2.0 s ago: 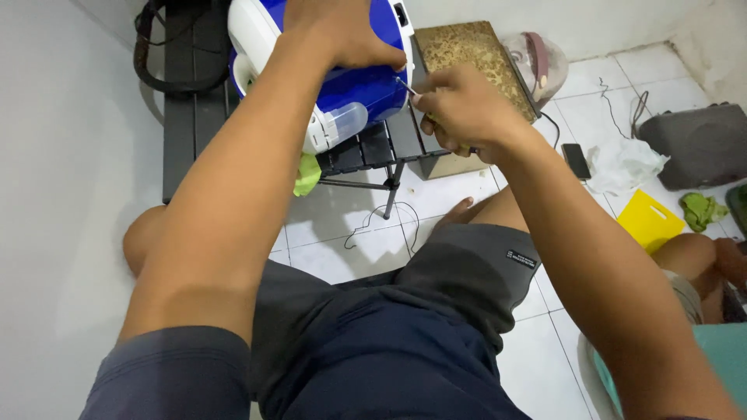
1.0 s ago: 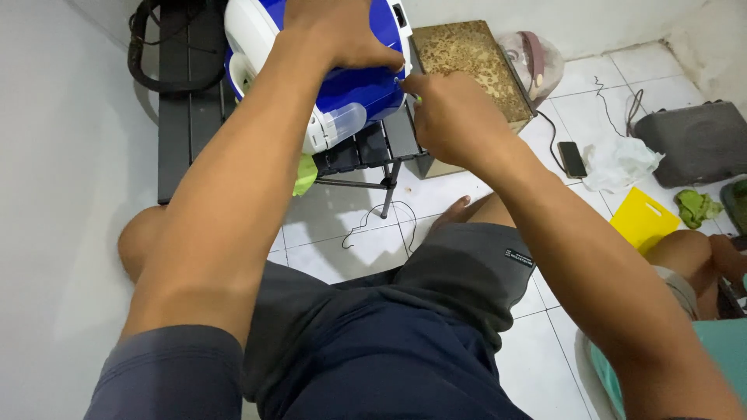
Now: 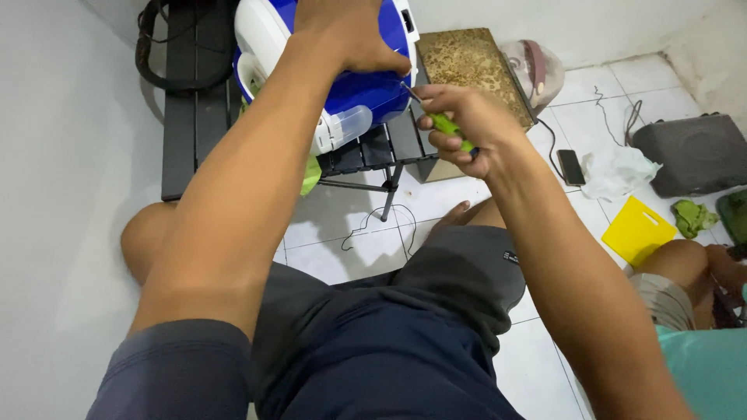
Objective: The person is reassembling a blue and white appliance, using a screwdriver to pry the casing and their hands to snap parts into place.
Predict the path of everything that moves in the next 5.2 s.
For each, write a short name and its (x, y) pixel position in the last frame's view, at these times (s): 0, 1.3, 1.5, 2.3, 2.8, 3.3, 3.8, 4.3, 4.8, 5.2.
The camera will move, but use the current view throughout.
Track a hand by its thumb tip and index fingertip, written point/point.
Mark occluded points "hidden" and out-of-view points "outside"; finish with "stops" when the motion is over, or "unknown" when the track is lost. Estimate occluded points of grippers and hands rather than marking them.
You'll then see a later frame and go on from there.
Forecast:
green-handled screwdriver: (439, 119) (437, 122) (436, 123) (444, 128) (419, 103) (445, 122) (440, 128) (443, 125) (446, 121) (443, 119)
left hand: (401, 67)/(374, 18) (400, 67)/(368, 26) (400, 70)/(380, 10) (400, 71)/(372, 33) (403, 70)/(368, 38) (403, 71)/(370, 30) (400, 71)/(372, 42) (399, 66)/(371, 33) (400, 70)/(368, 24) (398, 72)/(379, 3)
right hand: (433, 105)/(415, 87) (421, 122)/(419, 94) (426, 109)/(406, 96) (425, 109)/(405, 96) (426, 115)/(413, 92) (434, 99)/(422, 96) (427, 112)/(408, 94) (424, 119)/(420, 109) (436, 114)/(424, 114) (435, 107)/(422, 104)

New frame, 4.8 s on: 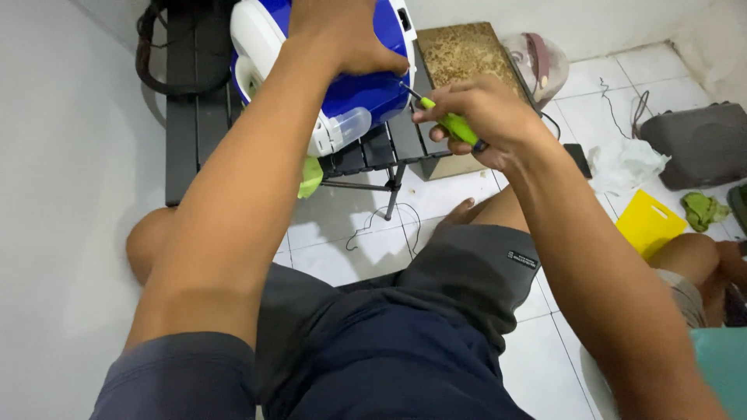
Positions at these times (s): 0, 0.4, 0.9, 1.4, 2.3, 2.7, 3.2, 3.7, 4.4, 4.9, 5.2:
green-handled screwdriver: (445, 117) (442, 114) (426, 105) (425, 109) (414, 93) (441, 115) (419, 109) (409, 98) (419, 103) (435, 120) (436, 124)
left hand: (398, 66)/(364, 20) (396, 68)/outside (396, 64)/(362, 24) (395, 75)/outside (397, 63)/(365, 22) (399, 66)/outside (395, 67)/(374, 3) (395, 75)/outside (397, 68)/outside (393, 76)/outside (393, 74)/outside
right hand: (434, 110)/(422, 110) (433, 103)/(420, 100) (433, 113)/(422, 90) (435, 105)/(430, 104) (429, 117)/(433, 100) (439, 89)/(428, 120) (424, 117)/(418, 105) (419, 103)/(440, 108) (427, 110)/(434, 123) (435, 93)/(433, 127) (435, 102)/(425, 107)

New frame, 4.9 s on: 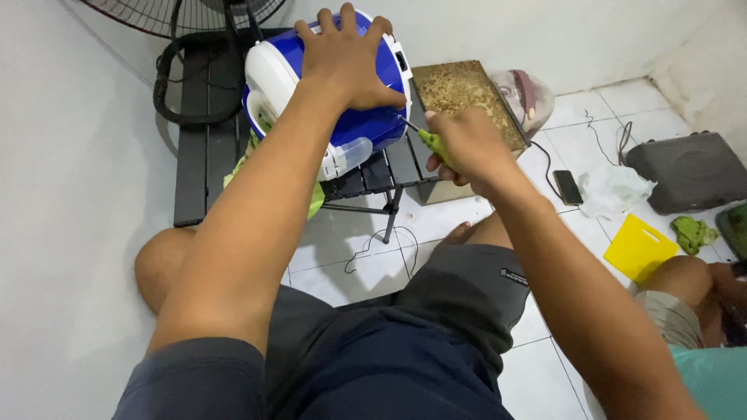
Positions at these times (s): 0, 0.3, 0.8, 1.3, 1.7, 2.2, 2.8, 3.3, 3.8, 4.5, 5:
green-handled screwdriver: (433, 142) (434, 146) (410, 127) (419, 129) (424, 135) (428, 133) (425, 133) (426, 135) (423, 132) (441, 140) (454, 147)
left hand: (394, 103)/(383, 26) (394, 100)/(382, 24) (392, 106)/(384, 23) (396, 103)/(388, 23) (395, 103)/(385, 21) (396, 105)/(386, 25) (393, 105)/(385, 24) (393, 107)/(385, 25) (391, 108)/(387, 25) (393, 126)/(401, 117) (406, 122)/(406, 106)
right hand: (433, 117)/(432, 148) (433, 126)/(423, 131) (424, 142)/(416, 123) (428, 128)/(450, 154) (415, 140)/(442, 133) (430, 139)/(448, 129) (432, 143)/(440, 130) (423, 133)/(451, 146) (432, 130)/(456, 157) (432, 140)/(457, 137) (447, 150)/(471, 139)

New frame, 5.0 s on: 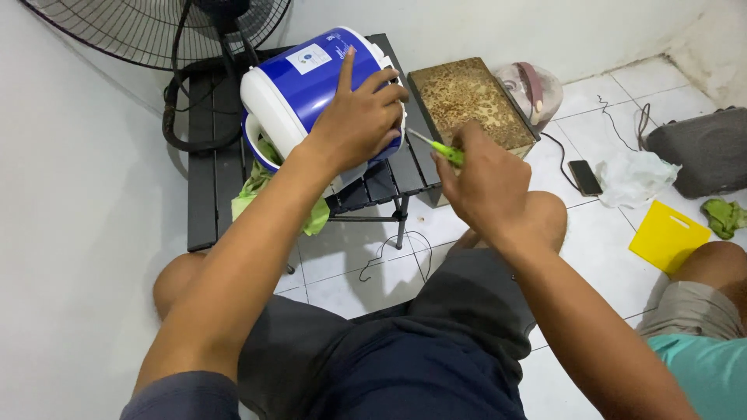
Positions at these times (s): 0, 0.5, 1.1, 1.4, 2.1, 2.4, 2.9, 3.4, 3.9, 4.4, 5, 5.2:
blue and white rice cooker: (323, 107) (321, 108) (319, 109) (317, 112) (320, 110) (320, 108) (322, 125) (318, 132) (316, 139) (322, 149) (314, 137) (309, 134)
green-handled screwdriver: (445, 150) (432, 120) (434, 128) (429, 156) (434, 154) (432, 118) (419, 117) (408, 134) (412, 161) (418, 130) (425, 131) (419, 139)
left hand: (396, 130)/(395, 114) (397, 116)/(398, 111) (378, 114)/(383, 71) (367, 135)/(381, 71) (369, 146)/(353, 39) (369, 148)/(354, 37) (360, 180)/(348, 66) (373, 178)/(339, 76) (256, 108)/(222, 110) (237, 99)/(256, 119) (196, 106)/(236, 137) (191, 116)/(234, 133)
right hand: (438, 154)/(461, 141) (415, 120)/(407, 123) (419, 141)/(426, 147) (428, 168)/(435, 177) (427, 165)/(433, 175) (404, 119)/(409, 108) (400, 116)/(391, 121) (391, 138)/(395, 155) (391, 163)/(388, 161) (391, 126)/(396, 144) (403, 126)/(397, 143) (394, 135)/(385, 137)

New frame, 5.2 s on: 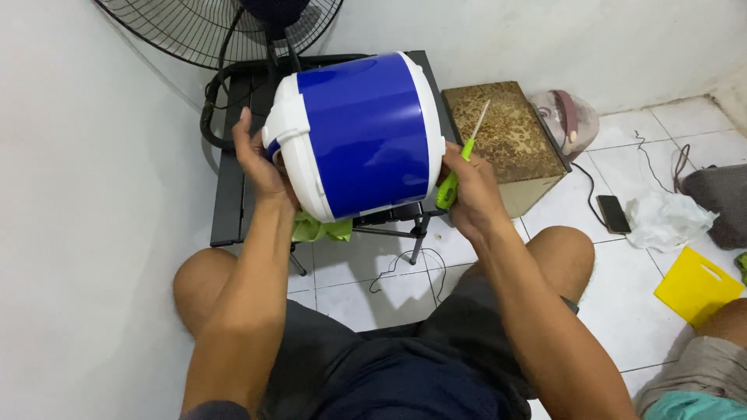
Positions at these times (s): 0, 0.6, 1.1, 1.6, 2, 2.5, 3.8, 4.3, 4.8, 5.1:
green-handled screwdriver: (466, 152) (479, 156) (432, 205) (372, 244) (362, 255) (445, 216) (448, 177) (449, 187) (453, 189) (459, 168)
left hand: (242, 108)/(281, 128) (266, 129)/(304, 120) (277, 151)/(298, 148) (262, 137)/(297, 135) (255, 137)/(281, 159) (309, 136)/(264, 98) (337, 163)/(276, 103) (336, 172)/(277, 110) (338, 172)/(278, 110) (332, 167)/(274, 107)
right hand: (440, 145)/(429, 145) (446, 153)/(441, 130) (402, 194)/(390, 170) (358, 224)/(334, 202) (352, 232)/(331, 210) (410, 199)/(408, 177) (423, 171)/(428, 187) (421, 180)/(428, 150) (420, 184)/(435, 151) (427, 159)/(437, 136)

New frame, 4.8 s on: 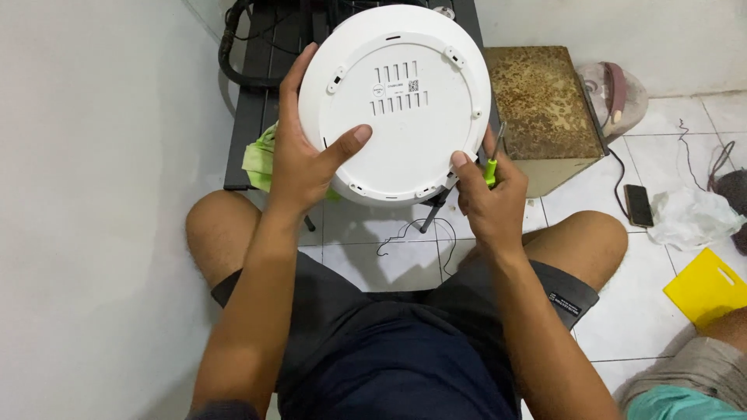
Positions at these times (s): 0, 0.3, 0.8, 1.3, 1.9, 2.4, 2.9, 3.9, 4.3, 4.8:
blue and white rice cooker: (394, 105) (391, 101) (396, 104) (408, 102) (392, 103) (406, 102) (404, 105) (405, 94) (383, 95) (387, 96)
green-handled screwdriver: (491, 170) (503, 149) (496, 155) (503, 155) (490, 152) (494, 158) (508, 147) (497, 154) (459, 187) (458, 188)
left hand: (370, 136)/(311, 52) (364, 128)/(307, 48) (412, 93)/(316, 42) (379, 81)/(331, 33) (399, 82)/(309, 43) (378, 90)/(330, 38) (342, 118)/(344, 64) (327, 87)/(323, 74) (316, 84)/(305, 61) (340, 78)/(307, 52)
right hand: (457, 160)/(477, 125) (470, 133)/(483, 108) (461, 137)/(483, 105) (476, 138)/(468, 138) (465, 136)/(463, 161) (464, 149)/(491, 99) (490, 127)/(481, 158) (504, 107)/(480, 125) (458, 136)/(443, 147) (447, 141)/(439, 153)

